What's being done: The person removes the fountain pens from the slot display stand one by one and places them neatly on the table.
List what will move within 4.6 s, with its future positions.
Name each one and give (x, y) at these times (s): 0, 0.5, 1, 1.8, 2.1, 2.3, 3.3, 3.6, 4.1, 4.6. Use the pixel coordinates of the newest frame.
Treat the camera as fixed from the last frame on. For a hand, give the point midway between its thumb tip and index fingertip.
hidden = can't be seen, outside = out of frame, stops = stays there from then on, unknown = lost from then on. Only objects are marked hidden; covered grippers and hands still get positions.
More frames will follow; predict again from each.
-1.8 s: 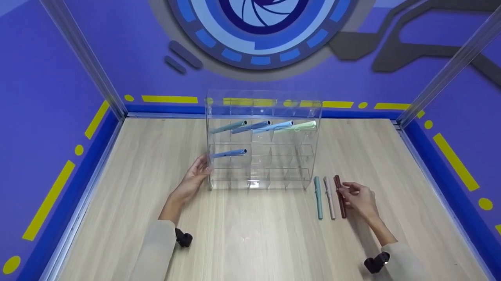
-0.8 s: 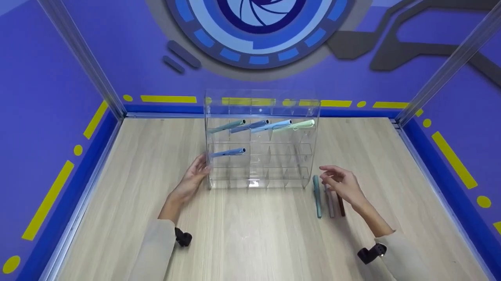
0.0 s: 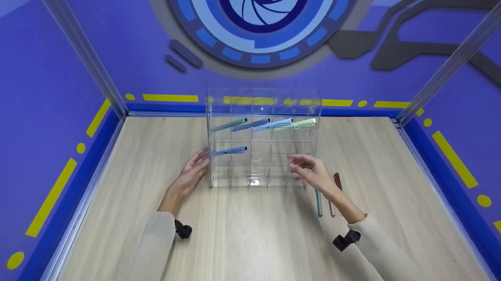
medium blue fountain pen: (230, 151) (230, 151) (230, 151) (229, 152) (234, 151) (239, 150) (278, 149) (287, 153) (302, 159) (317, 162)
right hand: (292, 166) (270, 162) (251, 155) (240, 154) (246, 152) (251, 150) (287, 141) (295, 143) (308, 148) (322, 153)

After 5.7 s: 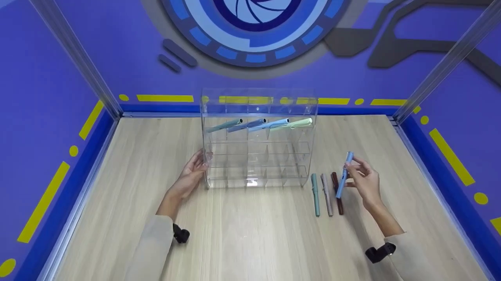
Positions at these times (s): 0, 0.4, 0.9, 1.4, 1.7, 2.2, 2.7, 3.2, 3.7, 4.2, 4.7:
medium blue fountain pen: (344, 175) (349, 182) (351, 189) (352, 194) (351, 195) stops
right hand: (350, 163) (354, 171) (352, 178) (352, 183) (350, 184) (347, 182) (348, 180) (353, 167) (340, 161) (327, 151) (316, 134)

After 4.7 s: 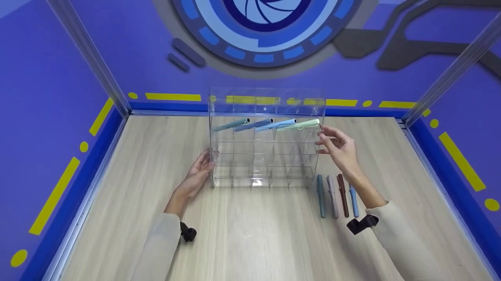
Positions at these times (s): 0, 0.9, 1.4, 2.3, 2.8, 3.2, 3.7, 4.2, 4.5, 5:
pale green fountain pen: (300, 125) (299, 125) (299, 125) (317, 126) (332, 126) (341, 135) (351, 145) (360, 153) (363, 159) (367, 167)
right hand: (323, 135) (306, 127) (305, 127) (327, 128) (342, 127) (350, 134) (360, 144) (366, 149) (369, 153) (372, 160)

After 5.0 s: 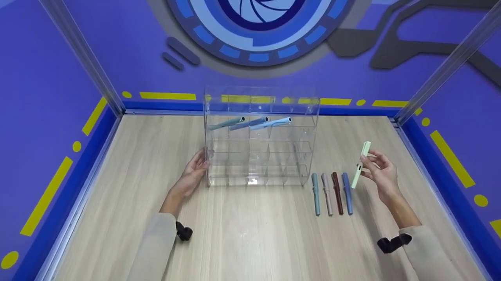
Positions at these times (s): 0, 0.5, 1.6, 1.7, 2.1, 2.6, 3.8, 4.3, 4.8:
pale green fountain pen: (361, 165) (362, 172) (361, 194) (361, 194) (359, 196) (357, 193) stops
right hand: (365, 158) (367, 164) (362, 184) (361, 185) (359, 187) (358, 185) (361, 180) (348, 168) (327, 159)

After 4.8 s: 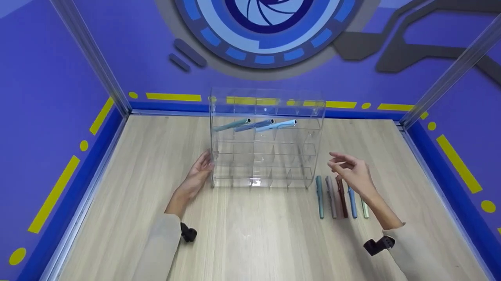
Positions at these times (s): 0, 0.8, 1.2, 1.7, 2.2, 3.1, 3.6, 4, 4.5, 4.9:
light sky-blue fountain pen: (277, 126) (277, 126) (277, 126) (276, 126) (279, 126) (303, 125) (320, 131) (327, 139) (336, 147) (341, 151)
right hand: (332, 162) (306, 140) (293, 128) (282, 128) (285, 129) (311, 125) (329, 128) (334, 136) (342, 141) (347, 145)

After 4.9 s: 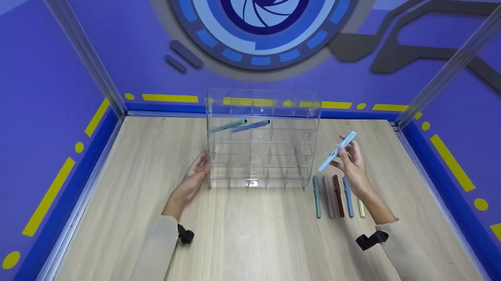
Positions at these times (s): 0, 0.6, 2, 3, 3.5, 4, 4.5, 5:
light sky-blue fountain pen: (337, 151) (349, 158) (368, 181) (373, 196) stops
right hand: (343, 145) (356, 150) (369, 174) (371, 190) (371, 192) (370, 191) (377, 179) (355, 161)

